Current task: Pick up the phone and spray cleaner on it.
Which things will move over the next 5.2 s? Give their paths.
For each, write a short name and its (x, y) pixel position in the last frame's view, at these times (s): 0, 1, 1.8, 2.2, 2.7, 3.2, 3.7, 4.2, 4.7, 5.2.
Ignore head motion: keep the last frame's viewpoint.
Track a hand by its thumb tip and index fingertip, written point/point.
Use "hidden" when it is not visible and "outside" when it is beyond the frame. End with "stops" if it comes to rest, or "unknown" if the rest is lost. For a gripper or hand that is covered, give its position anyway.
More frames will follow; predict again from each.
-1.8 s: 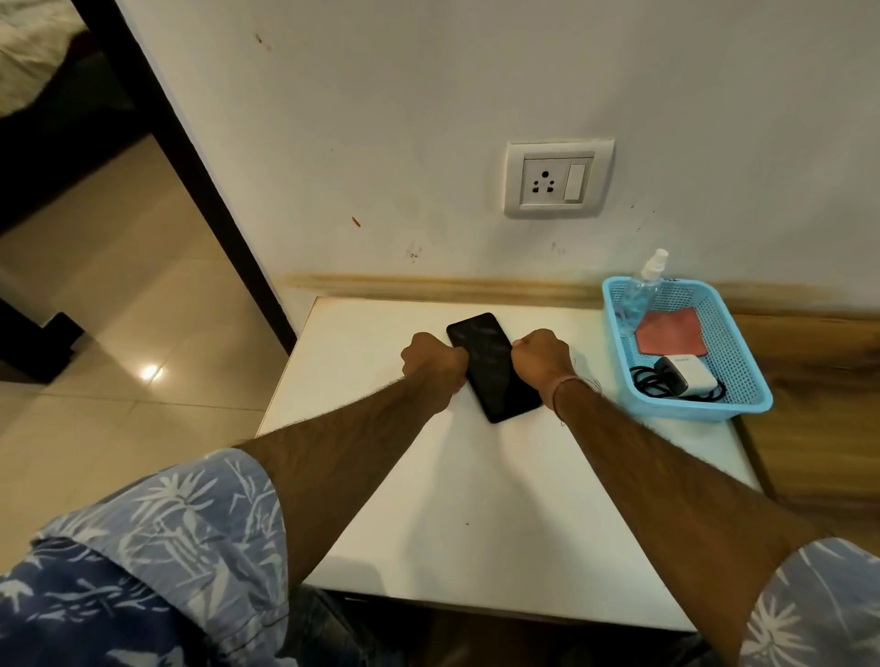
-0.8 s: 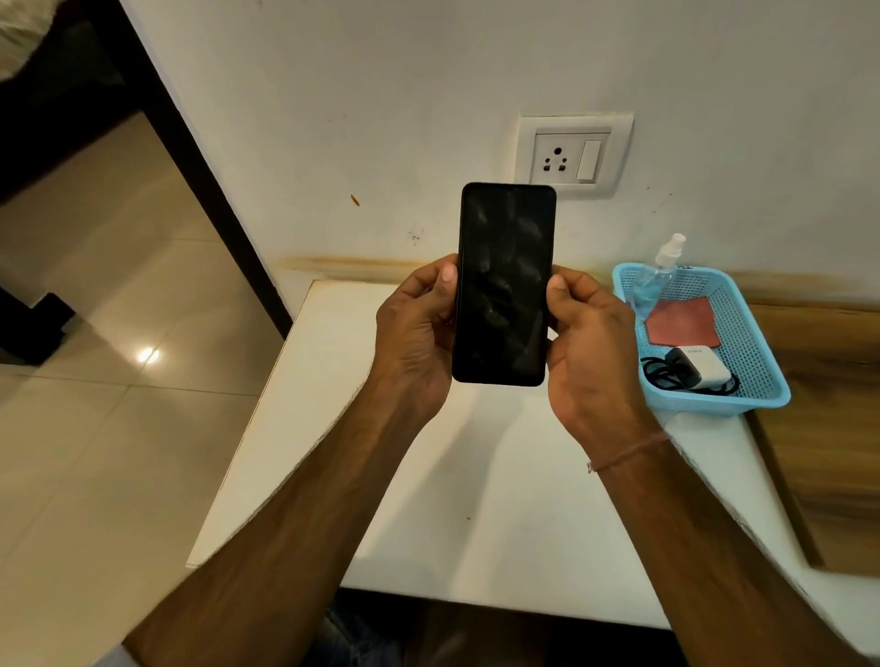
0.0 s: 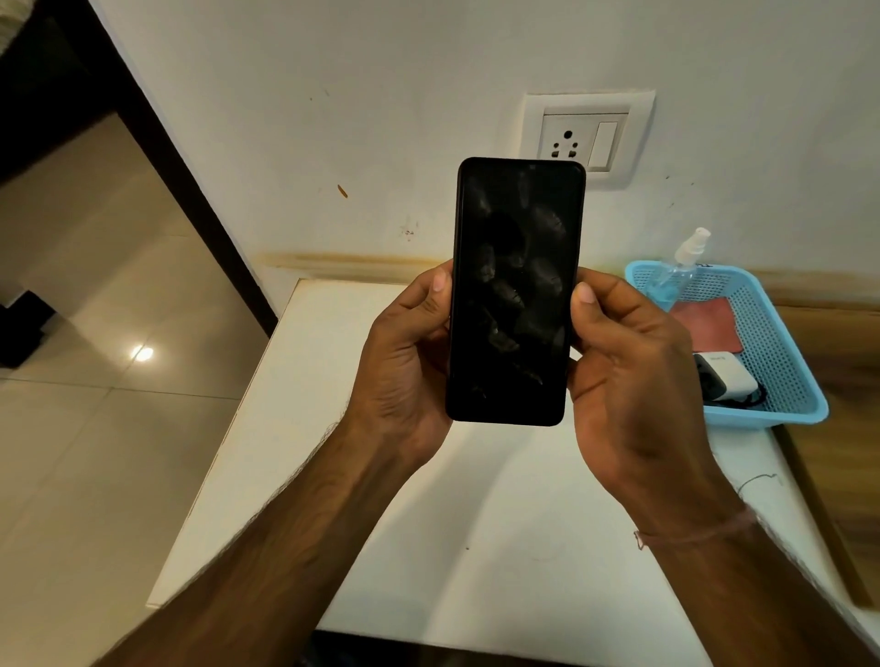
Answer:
black smartphone: (514, 290) (492, 320) (479, 327) (478, 327) (475, 323) (465, 322) (469, 324) (474, 325) stops
clear spray bottle: (674, 275) (674, 275) (674, 275) (666, 275) (676, 215) (520, 285) (526, 306) (583, 309) (523, 335) (532, 328)
left hand: (448, 285)/(480, 282) (441, 295)/(495, 297) (443, 287)/(518, 303) (442, 285)/(518, 303) (439, 282)/(516, 298) (443, 283)/(519, 314) (444, 282)/(520, 313) (432, 284)/(508, 296) (433, 283)/(499, 304) (431, 285)/(496, 303)
right hand: (580, 286)/(558, 275) (537, 314)/(531, 306) (684, 284)/(759, 242) (644, 290)/(677, 266) (642, 226)/(687, 200) (533, 290)/(490, 245) (530, 324)/(503, 271) (535, 312)/(603, 219) (486, 328)/(520, 249) (502, 310)/(539, 244)

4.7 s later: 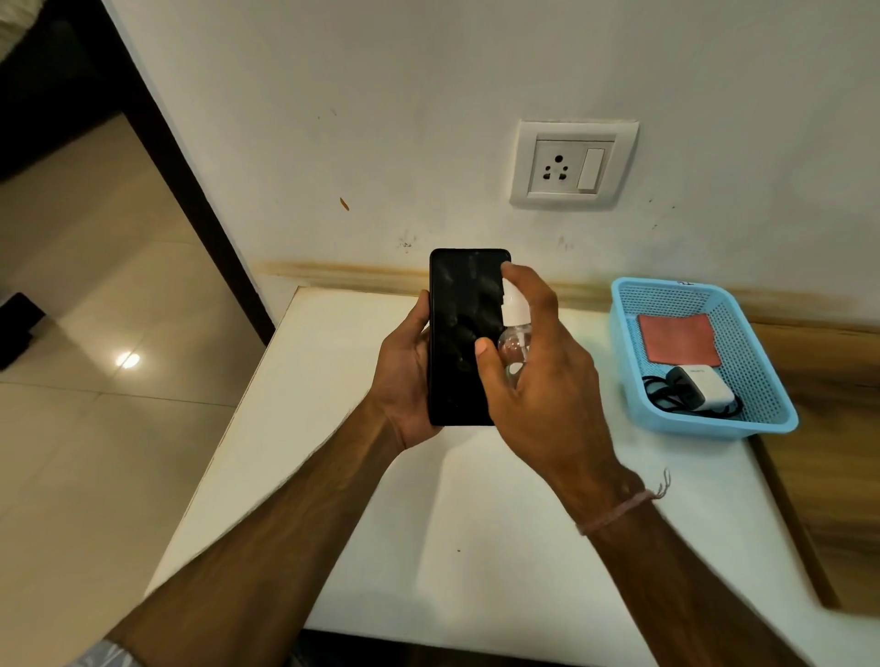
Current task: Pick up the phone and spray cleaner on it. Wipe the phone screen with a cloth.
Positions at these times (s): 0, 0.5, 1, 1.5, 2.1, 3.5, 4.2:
clear spray bottle: (516, 344) (524, 337) (538, 377) (543, 400) (595, 327) (568, 313) (568, 313)
pink cleaning cloth: (678, 340) (678, 340) (678, 340) (678, 340) (678, 340) (652, 326) (700, 302)
left hand: (431, 294)/(492, 316) (429, 296)/(490, 315) (425, 296)/(497, 312) (417, 289)/(489, 305) stops
right hand: (481, 337)/(514, 265) (496, 321)/(531, 261) (500, 372)/(536, 310) (509, 394)/(544, 332) (568, 308)/(610, 280) (641, 331)/(655, 333) (722, 304)/(709, 298)

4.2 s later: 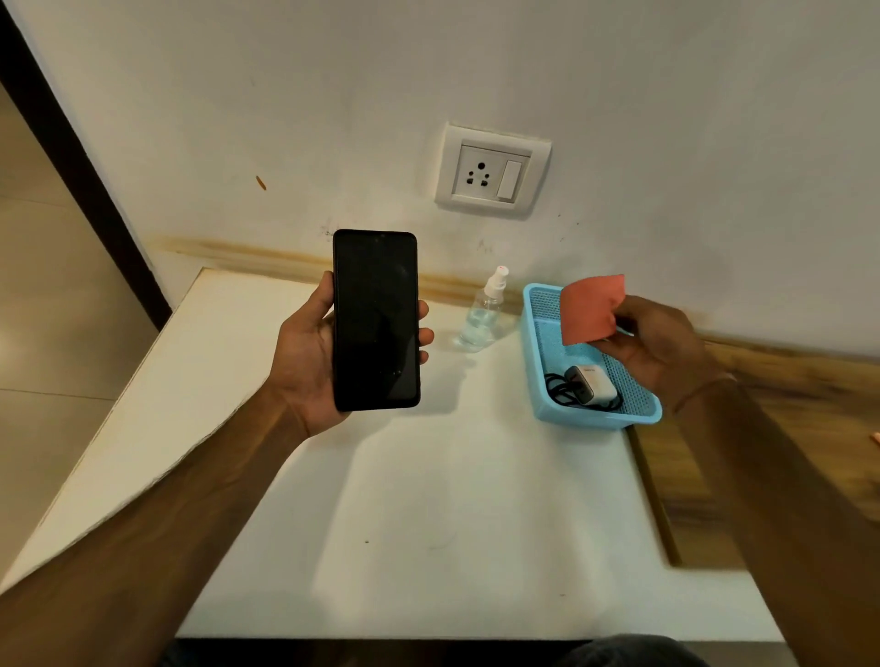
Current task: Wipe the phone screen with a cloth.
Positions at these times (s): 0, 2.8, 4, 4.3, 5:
pink cleaning cloth: (591, 308) (416, 285) (361, 392) (358, 273) (335, 318)
right hand: (610, 312)/(601, 306) (422, 298)/(434, 284) (373, 440)/(353, 373) (356, 310)/(350, 244) (336, 369)/(326, 305)

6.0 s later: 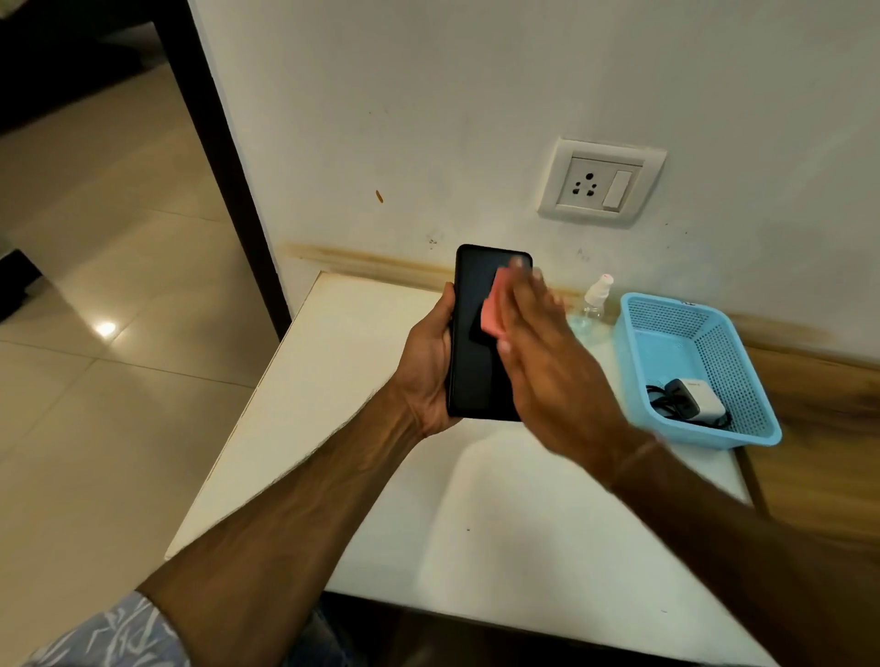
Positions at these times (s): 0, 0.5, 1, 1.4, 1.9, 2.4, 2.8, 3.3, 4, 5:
black smartphone: (488, 334) (481, 324) (483, 330) (477, 332) (487, 335) (479, 333) (474, 332) (471, 326) (472, 328) (479, 341)
pink cleaning cloth: (514, 305) (488, 395) (472, 348) (503, 292) (492, 418) (465, 318) (501, 290) (477, 401) (472, 392) (500, 252)
left hand: (461, 289)/(521, 302) (446, 285)/(513, 307) (452, 289)/(512, 310) (453, 289)/(515, 301) (451, 294)/(516, 316) (448, 287)/(507, 306) (451, 287)/(511, 299) (442, 279)/(509, 306) (442, 282)/(506, 307) (452, 291)/(502, 303)
right hand: (502, 326)/(506, 266) (470, 433)/(468, 370) (447, 398)/(446, 336) (483, 312)/(484, 261) (480, 457)/(464, 395) (444, 362)/(443, 304) (479, 315)/(484, 260) (465, 435)/(453, 371) (460, 414)/(449, 355) (474, 277)/(480, 224)

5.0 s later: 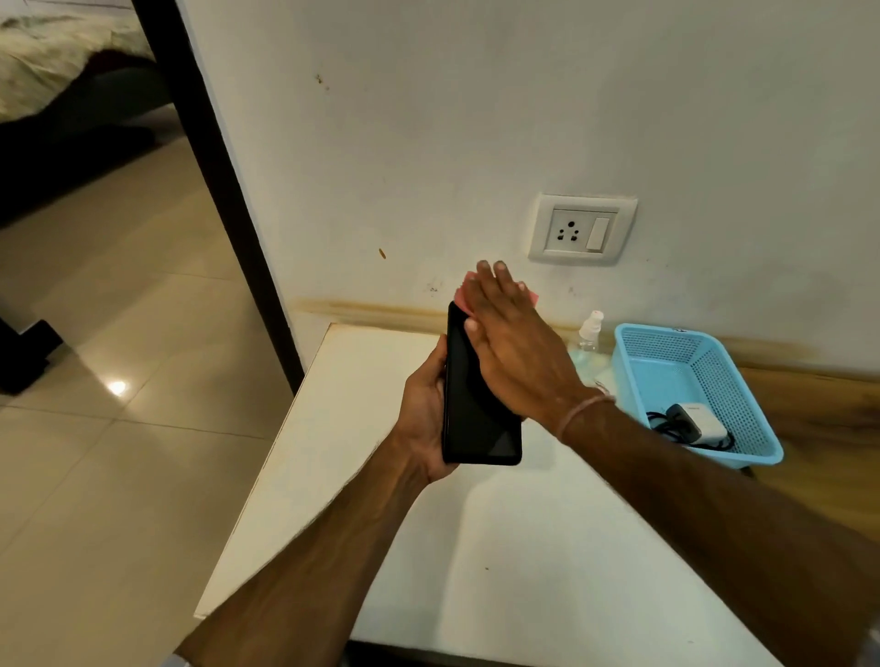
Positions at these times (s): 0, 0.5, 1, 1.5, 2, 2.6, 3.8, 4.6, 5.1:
black smartphone: (481, 382) (465, 374) (462, 372) (471, 379) (464, 377) (488, 388) (489, 387) (500, 385) (489, 385)
pink cleaning cloth: (494, 300) (474, 399) (460, 429) (463, 324) (474, 336) (505, 315) (486, 328) (528, 315) (482, 335)
left hand: (453, 337)/(500, 345) (445, 337)/(502, 354) (437, 333)/(496, 354) (443, 339)/(494, 349) (438, 337)/(490, 346) (460, 346)/(506, 358) (471, 349)/(510, 355) (476, 348)/(511, 357) (471, 364)/(494, 358)
right hand: (472, 324)/(474, 276) (467, 434)/(452, 378) (447, 471)/(436, 412) (446, 354)/(441, 302) (462, 359)/(452, 311) (498, 334)/(498, 299) (490, 341)/(481, 321) (514, 337)/(506, 311) (479, 355)/(464, 332)

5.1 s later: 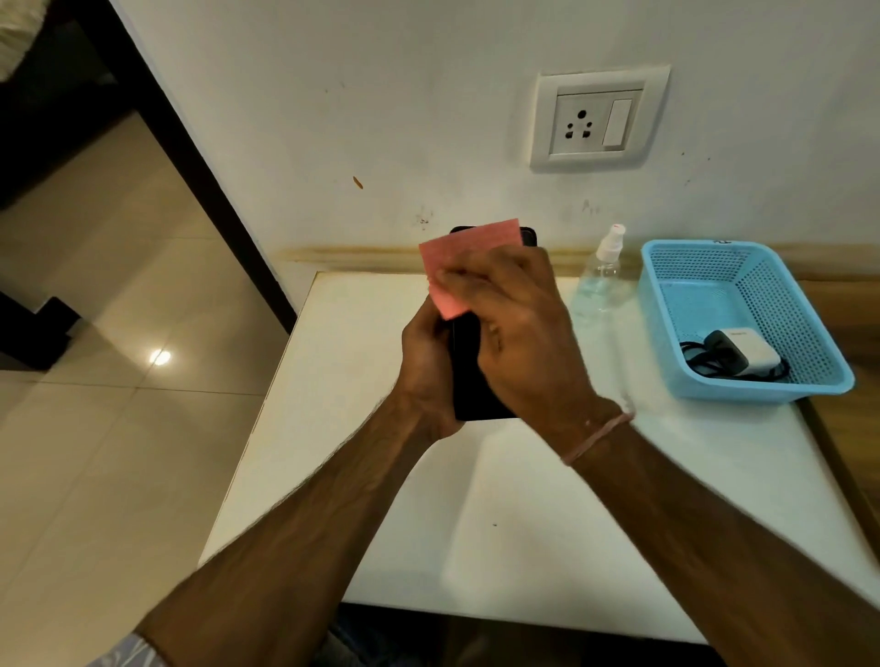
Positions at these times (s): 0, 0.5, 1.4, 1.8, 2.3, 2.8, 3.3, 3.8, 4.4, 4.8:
pink cleaning cloth: (470, 264) (484, 251) (469, 267) (456, 271) (504, 239) (476, 264) (480, 263) (524, 249) (509, 256) (520, 246)
left hand: (466, 302)/(493, 292) (461, 284)/(502, 286) (464, 283)/(506, 285) (459, 294)/(492, 288) (452, 280)/(499, 288) (462, 276)/(513, 286) (456, 278)/(510, 286) stops
right hand: (468, 289)/(449, 263) (466, 292)/(459, 262) (456, 334)/(448, 304) (457, 306)/(425, 278) (488, 263)/(482, 226) (507, 290)/(516, 251) (492, 287)/(480, 261) (523, 280)/(506, 245) (509, 283)/(491, 254) (525, 268)/(509, 234)

